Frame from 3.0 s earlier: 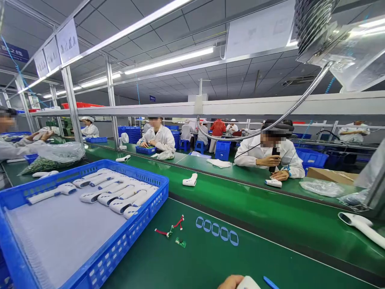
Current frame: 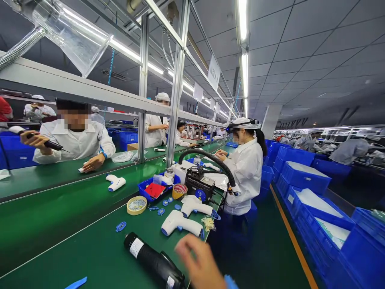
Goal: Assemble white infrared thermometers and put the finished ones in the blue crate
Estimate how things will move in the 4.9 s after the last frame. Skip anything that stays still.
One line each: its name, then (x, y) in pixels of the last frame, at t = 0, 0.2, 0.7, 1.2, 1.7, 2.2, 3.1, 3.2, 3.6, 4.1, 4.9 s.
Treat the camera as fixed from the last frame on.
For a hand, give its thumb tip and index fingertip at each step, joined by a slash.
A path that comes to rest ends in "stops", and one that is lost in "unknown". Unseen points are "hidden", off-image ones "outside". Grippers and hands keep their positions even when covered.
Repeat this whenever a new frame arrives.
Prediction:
black electric screwdriver: (153, 261) (153, 261) (153, 261) (153, 261) (153, 261) (150, 266) (141, 278) (139, 268) outside hidden hidden
pair of green and yellow batteries: hidden hidden hidden hidden outside outside (89, 240) stops
right hand: (182, 244)/(177, 250) outside unknown

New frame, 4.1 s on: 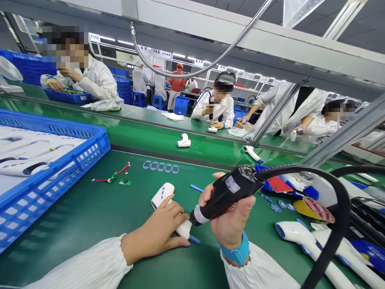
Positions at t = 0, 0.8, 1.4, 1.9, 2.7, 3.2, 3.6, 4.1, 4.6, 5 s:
white infrared thermometer: (170, 208) (169, 207) (169, 207) (163, 207) (162, 210) (162, 208) (160, 208) (174, 201) (205, 179) (210, 156)
black electric screwdriver: (227, 193) (220, 193) (255, 245) (258, 241) (267, 231) stops
blue plastic pry tool: (197, 189) (197, 189) (197, 189) (201, 190) (191, 229) (193, 225) (195, 222) (224, 228) stops
blue battery cover: (194, 240) (195, 240) (195, 240) (198, 227) (197, 237) (195, 231) (194, 226) stops
left hand: (191, 246)/(190, 220) (191, 245)/(189, 221) (188, 239)/(192, 221) (186, 227)/(188, 212) (186, 235)/(190, 217) (188, 232)/(185, 220) (186, 230)/(186, 218) (157, 171)/(168, 176) (163, 182)/(168, 186) (166, 183)/(170, 188)
right hand: (254, 198)/(218, 178) (238, 194)/(204, 182) (257, 261)/(246, 264) (209, 197)/(206, 193) (194, 226)/(193, 231) (194, 223)/(189, 223) (202, 220)/(201, 224) (185, 229)/(183, 197) (213, 175)/(212, 160) (218, 165)/(218, 150)

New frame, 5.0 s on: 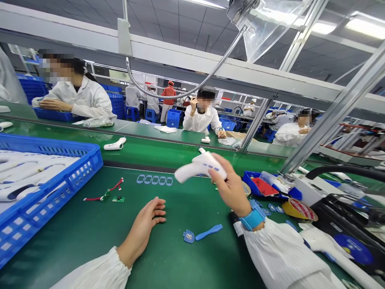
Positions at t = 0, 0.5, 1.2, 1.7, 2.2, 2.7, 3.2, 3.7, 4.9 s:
white infrared thermometer: (200, 167) (193, 187) (158, 224) (168, 225) (176, 231) (178, 228) (188, 235) (155, 238) (159, 239)
black electric screwdriver: (237, 225) (237, 225) (237, 225) (237, 225) (237, 225) (237, 225) (237, 225) (262, 262) (276, 210)
blue battery cover: (189, 236) (189, 236) (189, 236) (196, 211) (188, 227) (192, 226) (187, 244) (183, 257) (198, 265)
left hand: (161, 196)/(165, 202) (162, 197)/(166, 203) (161, 195)/(167, 197) (175, 222)/(174, 214) (182, 239)/(187, 226) (183, 238)/(186, 221) (179, 246)/(185, 233) (172, 263)/(183, 247) (191, 261)/(196, 240)
right hand: (208, 175)/(207, 161) (203, 183)/(200, 169) (184, 244)/(180, 218) (197, 210)/(192, 205) (188, 222)/(184, 215) (184, 234)/(180, 218) (191, 248)/(192, 228) (266, 245)/(246, 243) (300, 213)/(266, 193)

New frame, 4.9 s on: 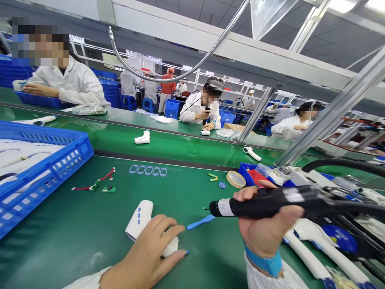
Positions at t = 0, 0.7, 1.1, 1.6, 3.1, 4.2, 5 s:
white infrared thermometer: (147, 229) (146, 227) (147, 227) (149, 228) (147, 228) (148, 214) (145, 234)
black electric screwdriver: (271, 203) (264, 217) (265, 220) (222, 205) (238, 216) hidden hidden
pair of green and yellow batteries: (213, 177) (213, 177) (213, 177) (213, 177) (213, 177) hidden (158, 186)
blue battery cover: (186, 254) (183, 254) (183, 254) (183, 253) (184, 254) (144, 176) (153, 186)
left hand: (180, 250)/(185, 230) (180, 233)/(183, 232) (179, 233)/(184, 233) (175, 260)/(176, 233) (174, 260)/(176, 235) (151, 176)/(155, 179) (155, 184)/(160, 194)
right hand: (297, 207)/(261, 185) (312, 228)/(248, 193) (315, 240)/(247, 195) (249, 207)/(215, 183) (219, 230)/(211, 194) (199, 170)/(200, 167) (158, 191)/(157, 186)

